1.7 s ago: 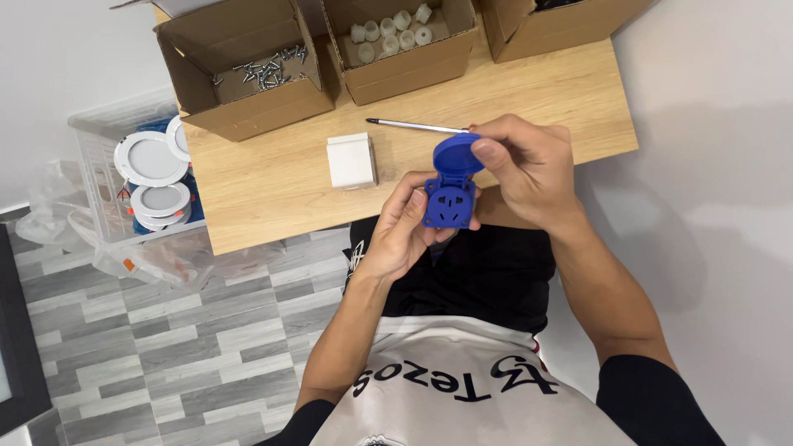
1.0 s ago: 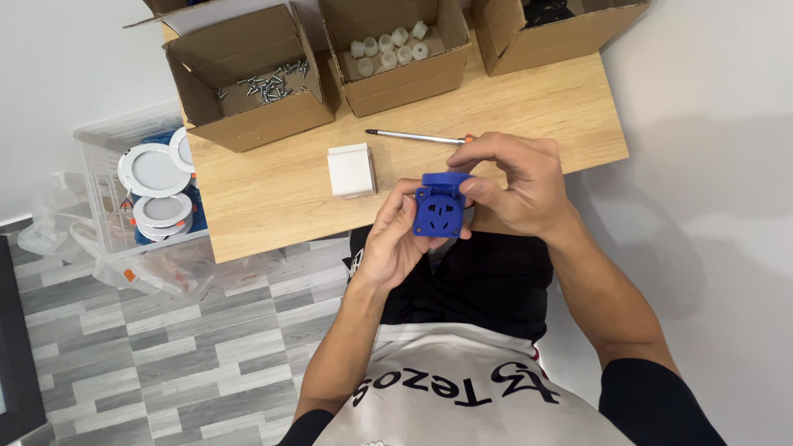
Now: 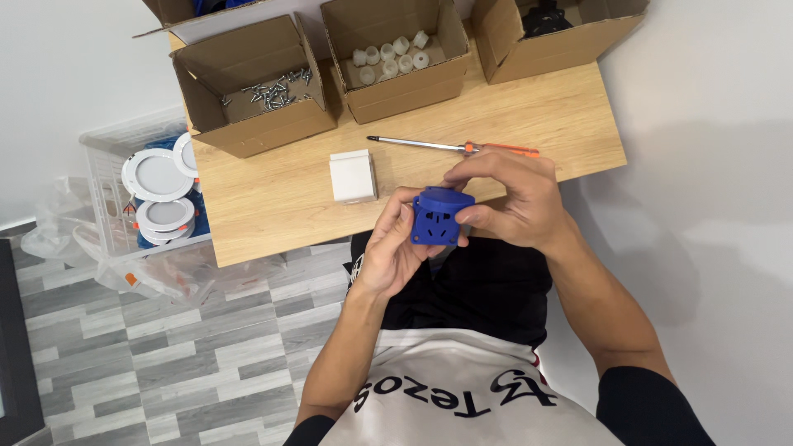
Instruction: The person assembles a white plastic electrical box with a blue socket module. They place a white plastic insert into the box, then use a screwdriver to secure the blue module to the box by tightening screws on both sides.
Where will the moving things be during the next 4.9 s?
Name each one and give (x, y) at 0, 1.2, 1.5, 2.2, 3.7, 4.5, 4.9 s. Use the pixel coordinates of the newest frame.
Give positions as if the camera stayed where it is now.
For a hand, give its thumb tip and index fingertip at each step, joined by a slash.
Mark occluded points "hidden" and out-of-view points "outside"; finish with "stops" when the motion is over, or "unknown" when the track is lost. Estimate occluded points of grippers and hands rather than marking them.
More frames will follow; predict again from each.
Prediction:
blue socket module with flip lid: (439, 217) (430, 209) (432, 212) (436, 205) (402, 188) outside outside
left hand: (405, 204)/(434, 197) (416, 236)/(418, 183) (453, 250)/(418, 183) (440, 234)/(420, 188) (422, 214)/(415, 193) outside (309, 141)/(282, 117)
right hand: (452, 218)/(447, 178) (431, 244)/(443, 192) (460, 215)/(451, 178) (458, 209)/(452, 184) (435, 212)/(441, 180) (353, 207)/(352, 146) (358, 212)/(349, 159)

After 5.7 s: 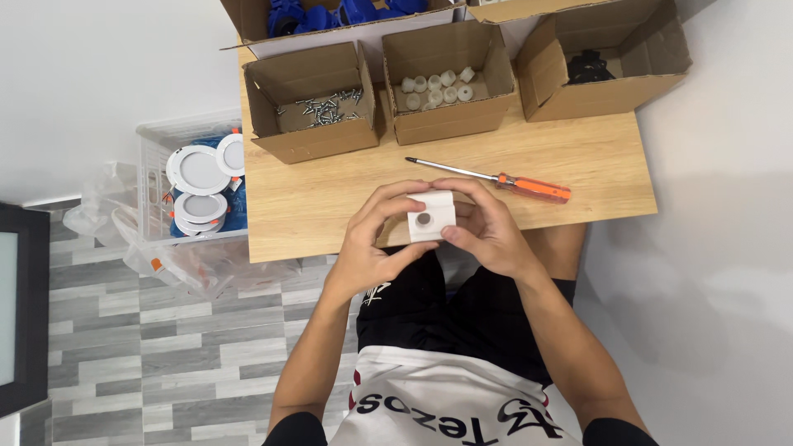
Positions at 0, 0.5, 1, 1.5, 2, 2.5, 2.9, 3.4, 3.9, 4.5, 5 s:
empty white plastic electrical box: (431, 216) (439, 216) (433, 211) (433, 215) (432, 217) (456, 245) (477, 287) (495, 357) (497, 342) (444, 336) (449, 296)
left hand: (436, 245)/(426, 204) (437, 252)/(423, 192) (415, 229)/(402, 173) (433, 249)/(412, 209) (430, 242)/(412, 202) (445, 263)/(430, 223) (462, 298)/(445, 252) (465, 358)/(448, 309) (468, 344)/(456, 301) (440, 358)/(424, 329) (423, 324)/(415, 296)
right hand: (441, 230)/(436, 182) (445, 242)/(444, 189) (443, 241)/(449, 186) (452, 249)/(455, 173) (425, 251)/(447, 194) (445, 275)/(472, 234) (467, 317)/(491, 274) (478, 381)/(517, 341) (486, 366)/(520, 322) (468, 356)/(460, 293) (467, 301)/(460, 276)

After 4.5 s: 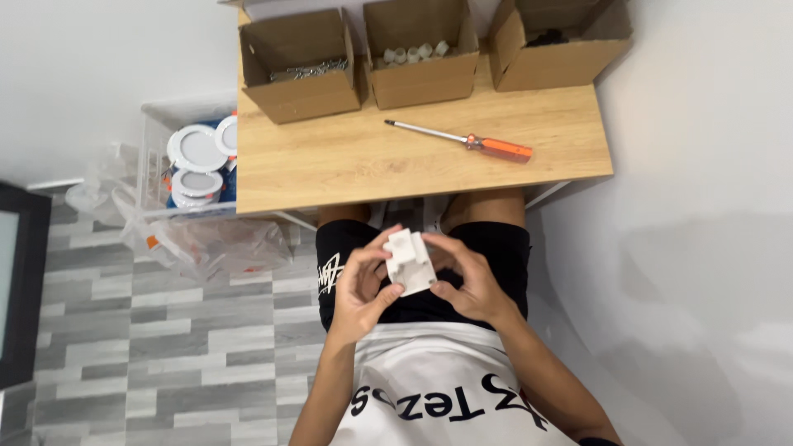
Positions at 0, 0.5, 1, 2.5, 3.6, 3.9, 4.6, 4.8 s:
empty white plastic electrical box: (409, 261) (417, 231) outside hidden hidden hidden hidden hidden
white box with blue socket attached: hidden hidden hidden (244, 155) (248, 166) (189, 129) (343, 159) (376, 164)
white round plastic insert: hidden hidden hidden hidden hidden hidden (362, 165) (389, 170)
left hand: (405, 285)/(392, 258) (394, 261)/(387, 236) (360, 245)/(351, 227) (280, 218)/(284, 208) (256, 168)/(242, 160) (187, 139)/(182, 127) (357, 167)/(343, 141) (382, 158)/(382, 145)
right hand: (432, 285)/(428, 233) (434, 238)/(429, 215) outside (372, 170)/(372, 173) (375, 170)/(377, 174) (386, 173)/(387, 178) (379, 194)/(383, 140) (387, 192)/(385, 140)

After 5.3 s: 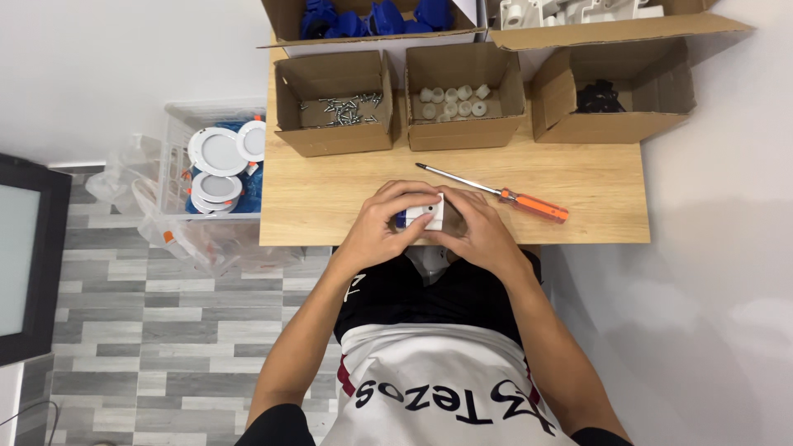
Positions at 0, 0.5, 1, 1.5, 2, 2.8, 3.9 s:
white box with blue socket attached: (421, 213) (423, 204) (425, 203) (427, 199) (428, 208) (422, 186) (419, 183)
orange-handled screwdriver: (501, 193) (501, 193) (501, 193) (501, 193) (501, 193) (501, 195) (541, 235)
white round plastic insert: (430, 209) (432, 212) (434, 213) (435, 155) (438, 64) hidden hidden
left hand: (433, 217)/(442, 200) (441, 226)/(437, 188) (444, 221)/(441, 186) (445, 201)/(436, 180) (441, 86)/(436, 48) (438, 210)/(450, 197) (442, 213)/(412, 173)
right hand: (425, 237)/(434, 188) (428, 240)/(440, 191) (431, 237)/(441, 193) (426, 235)/(439, 189) (426, 240)/(438, 194) (518, 216)/(530, 191) (586, 247)/(588, 238)

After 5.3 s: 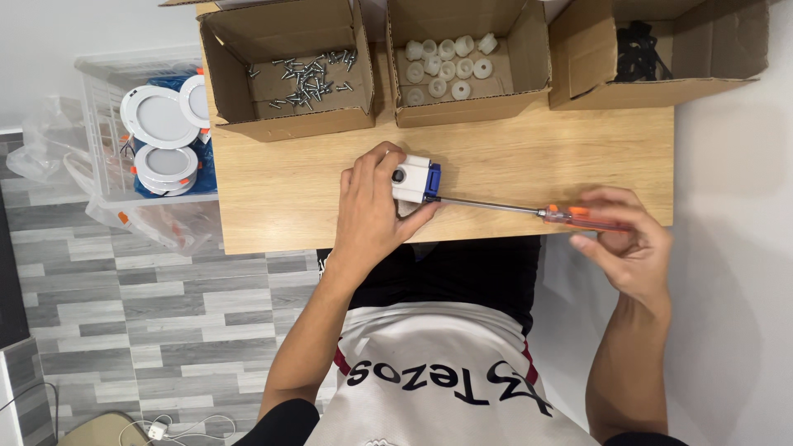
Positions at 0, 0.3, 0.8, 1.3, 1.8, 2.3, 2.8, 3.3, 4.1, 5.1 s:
orange-handled screwdriver: (541, 213) (541, 215) (541, 216) (543, 215) (543, 217) (541, 217) (545, 215) (543, 221) (541, 223) (555, 231)
small metal screw: hidden hidden hidden hidden hidden hidden hidden hidden (427, 201) (454, 214)
left hand: (440, 204)/(401, 157) (440, 204)/(401, 159) (440, 205)/(403, 159) (439, 204)/(402, 160) (439, 204)/(402, 160) (438, 204)/(403, 159) (439, 204)/(402, 159) (436, 205)/(401, 159) (437, 207)/(403, 160) (443, 210)/(453, 215)
right hand: (574, 240)/(592, 213) (588, 218)/(580, 210) (596, 226)/(579, 199) (582, 237)/(597, 223) (586, 224)/(586, 212) (602, 205)/(574, 220) (584, 236)/(605, 223) (594, 229)/(586, 214) (580, 243)/(583, 230) (592, 250)/(603, 237)

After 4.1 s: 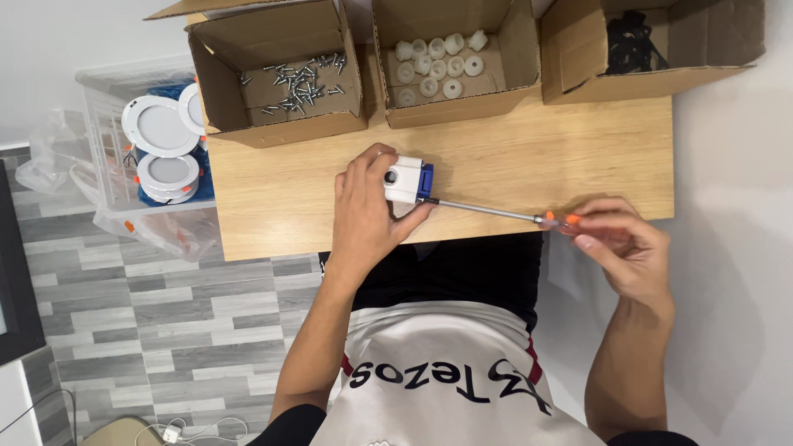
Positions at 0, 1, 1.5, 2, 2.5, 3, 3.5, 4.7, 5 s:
white box with blue socket attached: (408, 180) (405, 177) (405, 177) (409, 179) (427, 187) (424, 196) stops
orange-handled screwdriver: (539, 219) (554, 227) (572, 215) (592, 189) (577, 213) (559, 218) (555, 218) stops
small metal screw: (424, 201) (447, 214) hidden hidden hidden hidden hidden hidden hidden
left hand: (432, 207)/(396, 161) (436, 211)/(446, 216) (343, 69)/(331, 52) (431, 210)/(425, 154) (455, 212)/(441, 176) (451, 219)/(441, 183) stops
right hand: (579, 238)/(582, 225) (592, 245)/(602, 232) (614, 239)/(626, 226) (648, 212)/(651, 201) (639, 222)/(636, 215) (617, 225)/(616, 218) (623, 214)/(605, 212) (594, 229)/(616, 213) (610, 200)/(589, 206)

